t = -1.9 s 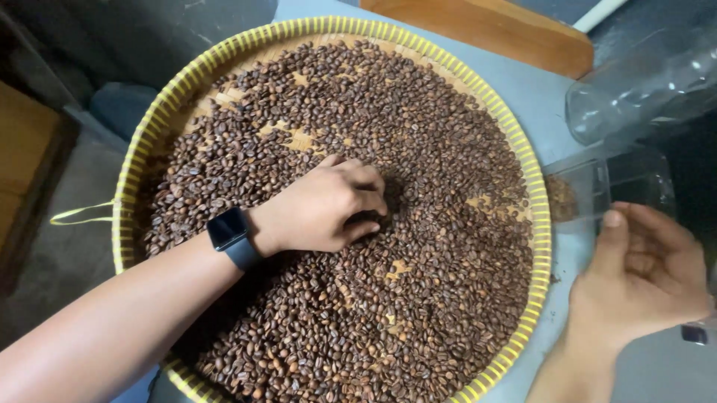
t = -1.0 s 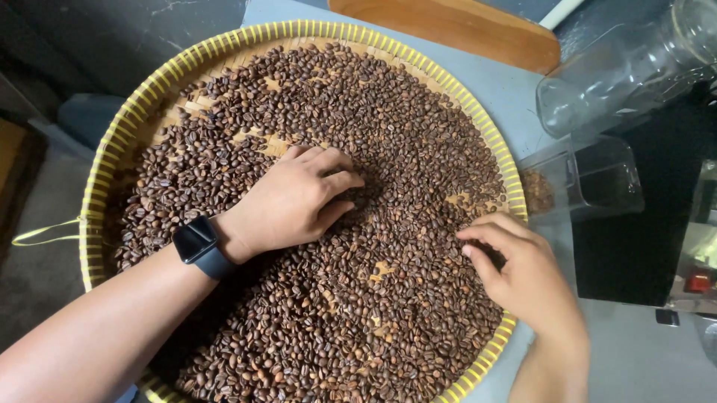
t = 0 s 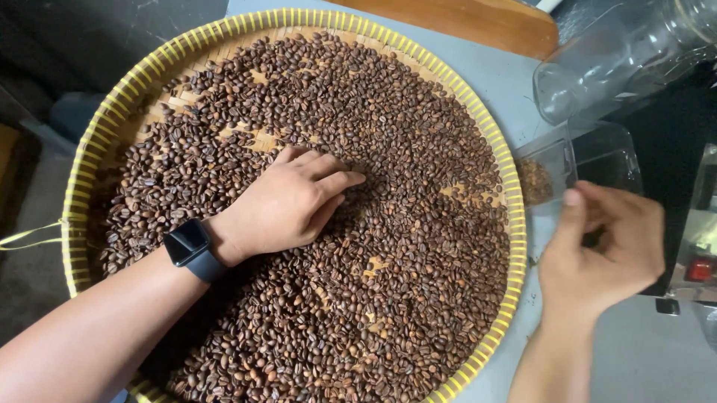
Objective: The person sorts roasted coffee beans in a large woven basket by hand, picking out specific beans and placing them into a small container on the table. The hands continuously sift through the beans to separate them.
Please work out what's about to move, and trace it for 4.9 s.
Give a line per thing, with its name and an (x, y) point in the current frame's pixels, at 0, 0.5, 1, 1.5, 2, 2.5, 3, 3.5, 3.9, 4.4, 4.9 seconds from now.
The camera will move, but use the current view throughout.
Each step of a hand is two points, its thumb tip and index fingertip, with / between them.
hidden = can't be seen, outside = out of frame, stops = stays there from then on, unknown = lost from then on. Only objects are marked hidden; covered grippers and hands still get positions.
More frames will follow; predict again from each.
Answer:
pile of roasted coffee beans: (330, 229) (330, 229) (315, 221) (309, 215) (309, 215) (309, 215) (309, 215) (318, 195) (312, 227) (316, 223) (312, 217)
left hand: (341, 197)/(363, 180) (347, 212)/(365, 192) (308, 171)/(288, 105) (320, 179)/(323, 166) (331, 189)/(327, 188) (390, 248)/(392, 254) (369, 250)/(375, 230) (371, 303)/(398, 232) (365, 251)/(384, 188) (324, 176)/(299, 105) (374, 317)/(410, 271)
right hand: (575, 190)/(579, 190) (604, 186)/(607, 173) (425, 239)/(432, 206) (433, 238)/(429, 230) (429, 237)/(428, 225) (393, 267)/(398, 253) (552, 191)/(555, 195) (615, 184)/(616, 178) (446, 221)/(447, 210) (430, 239)/(434, 219) (435, 239)/(434, 229)

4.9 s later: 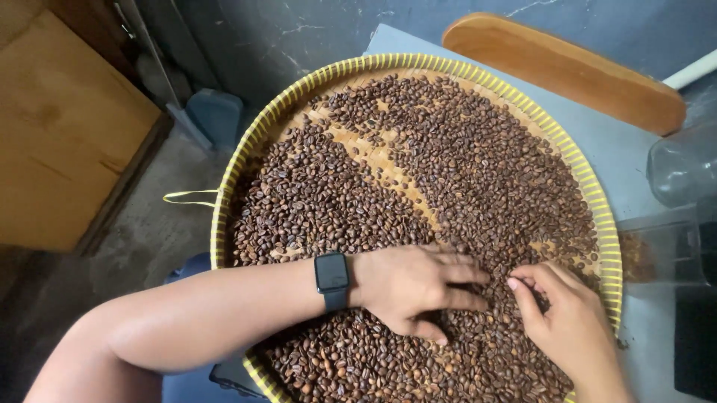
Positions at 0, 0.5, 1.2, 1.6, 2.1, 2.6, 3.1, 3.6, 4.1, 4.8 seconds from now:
pile of roasted coffee beans: (414, 235) (417, 242) (418, 246) (426, 261) (435, 272) (428, 278) (432, 272) (412, 262) stops
left hand: (443, 345)/(488, 311) (448, 269)/(470, 267) (452, 158)/(422, 84) (541, 242)/(543, 183) (430, 398)/(463, 320) (336, 253)/(329, 181) (407, 276)/(421, 221) (436, 233)/(432, 240) (409, 217)/(407, 217) (404, 191)/(441, 171)
right hand: (515, 287)/(515, 278) (514, 285)/(515, 277) (508, 285)/(506, 280) (517, 286)/(513, 279) (516, 292)/(506, 285) (516, 291)/(505, 282) (518, 289)/(507, 282) (510, 285)/(510, 281) (512, 283)/(511, 281) (374, 325)/(368, 308)

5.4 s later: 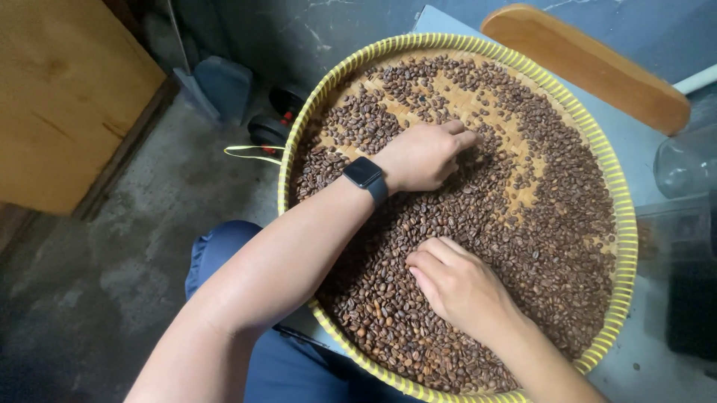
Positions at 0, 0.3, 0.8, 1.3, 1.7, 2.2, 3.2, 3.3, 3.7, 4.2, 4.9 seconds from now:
pile of roasted coffee beans: (459, 218) (459, 218) (459, 218) (459, 218) (459, 218) (459, 218) (454, 225) (447, 223) (430, 219) (424, 220) (437, 223)
left hand: (446, 157)/(482, 137) (451, 161)/(482, 136) (451, 163)/(481, 143) (453, 167)/(480, 145) (450, 168)/(477, 142) (454, 166)/(476, 139) (439, 153)/(453, 124) (438, 153)/(451, 124) (440, 151)/(453, 122) (443, 158)/(458, 129) (451, 172)/(469, 141)
right hand: (412, 269)/(411, 264) (433, 273)/(429, 262) (519, 290)/(512, 276) (633, 279)/(639, 270) outside outside (414, 274)/(417, 214) (447, 239)/(455, 184) (599, 191)/(592, 172) (619, 193)/(587, 174) (460, 268)/(471, 201)

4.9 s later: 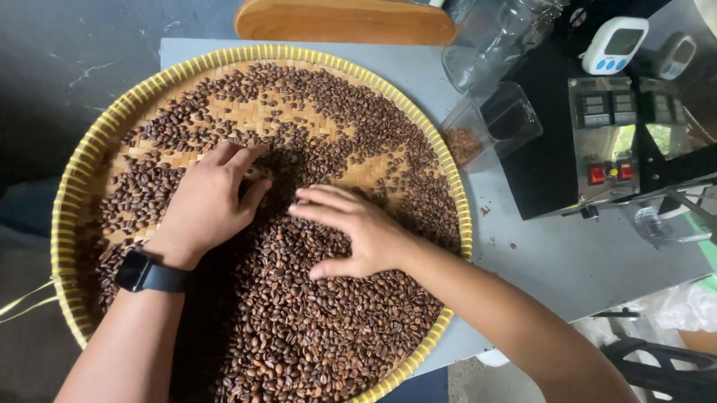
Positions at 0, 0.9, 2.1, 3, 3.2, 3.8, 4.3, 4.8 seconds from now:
pile of roasted coffee beans: (286, 241) (286, 233) (296, 219) stops
left hand: (265, 189)/(264, 152) (274, 194)/(276, 160) (276, 193)/(281, 174) (303, 205)/(299, 200) (307, 202)/(301, 197) (358, 229)/(355, 212) (360, 260)/(364, 249) (318, 214)/(314, 212)
right hand: (308, 278)/(286, 211) (357, 171)/(355, 136) (378, 172)/(369, 158) (382, 180)/(373, 174) (379, 180)/(368, 175) (410, 159)/(407, 151) (511, 115)/(518, 110) (396, 242)/(386, 222)

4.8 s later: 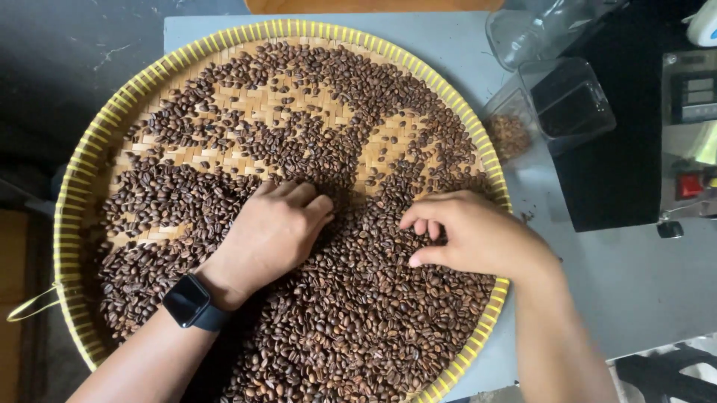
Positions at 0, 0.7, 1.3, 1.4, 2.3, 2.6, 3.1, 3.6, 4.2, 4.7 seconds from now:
left hand: (330, 219)/(326, 216) (349, 254)/(349, 244) (362, 249)/(354, 245) (360, 248)/(356, 243) (365, 255)/(366, 248) (369, 248)/(376, 224) (368, 249)/(374, 224) (362, 249)/(362, 215) (250, 170)/(174, 128) (271, 138)/(203, 98)
right hand: (417, 257)/(407, 231) (377, 249)/(366, 245) (385, 254)/(380, 239) (386, 251)/(382, 238) (463, 160)/(487, 144) (591, 99)/(613, 87) (368, 249)/(373, 240) (579, 104)/(585, 107) (428, 170)/(423, 169) (424, 168)/(421, 170)

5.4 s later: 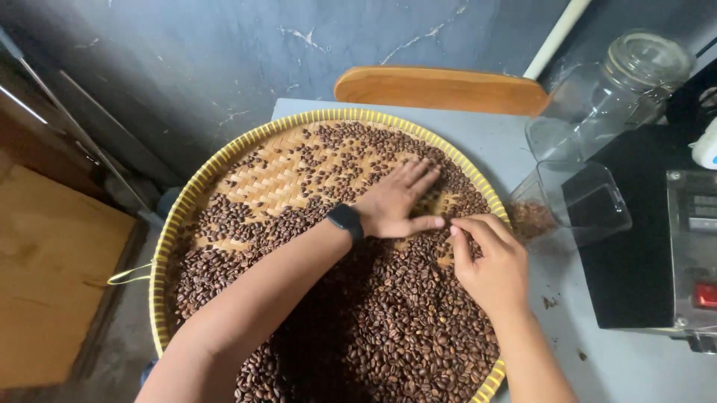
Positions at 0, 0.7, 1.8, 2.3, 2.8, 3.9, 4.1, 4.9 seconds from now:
left hand: (449, 224)/(437, 171) outside/(402, 341) (439, 314)/(443, 249) (332, 345)/(348, 272) (341, 225)/(332, 165) (433, 390)/(465, 342) (447, 326)/(457, 275) (320, 212)/(311, 174)
right hand: (455, 229)/(453, 225) (465, 225)/(460, 222) (457, 228)/(456, 225) (460, 230)/(455, 229) (456, 230)/(452, 229) (462, 225)/(458, 223) (470, 220)/(468, 217) (449, 238)/(444, 236)

